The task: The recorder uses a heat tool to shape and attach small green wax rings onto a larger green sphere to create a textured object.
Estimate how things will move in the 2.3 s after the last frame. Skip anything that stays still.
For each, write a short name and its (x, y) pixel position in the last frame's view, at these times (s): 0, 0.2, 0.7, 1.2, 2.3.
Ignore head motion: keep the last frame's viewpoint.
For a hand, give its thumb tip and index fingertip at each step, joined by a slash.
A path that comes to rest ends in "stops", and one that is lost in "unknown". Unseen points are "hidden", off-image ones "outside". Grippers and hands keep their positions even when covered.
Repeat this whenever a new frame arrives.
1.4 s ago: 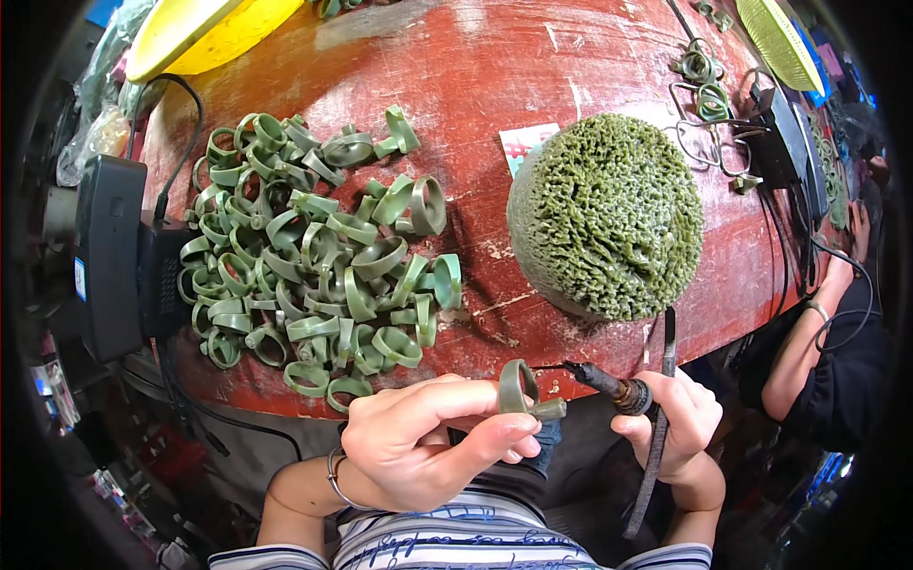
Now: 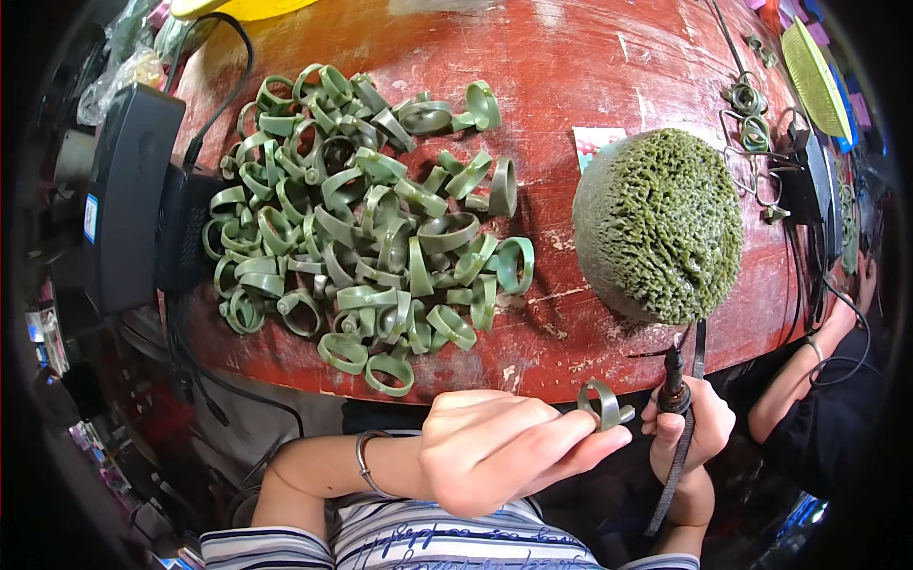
green wax ring with stem: (603, 406) (608, 400) (604, 403) (554, 401) (549, 401)
black soldering iron heat tool: (673, 388) (680, 381) (685, 379) (640, 405) (632, 404)
left hand: (607, 435)/(582, 419) (610, 429)/(593, 414) (604, 429)/(578, 419) (543, 431)/(525, 403) (539, 432)/(521, 400)
right hand: (648, 420)/(661, 389) (657, 413)/(663, 386) (671, 410)/(663, 384) (604, 435)/(646, 388) (608, 435)/(646, 392)

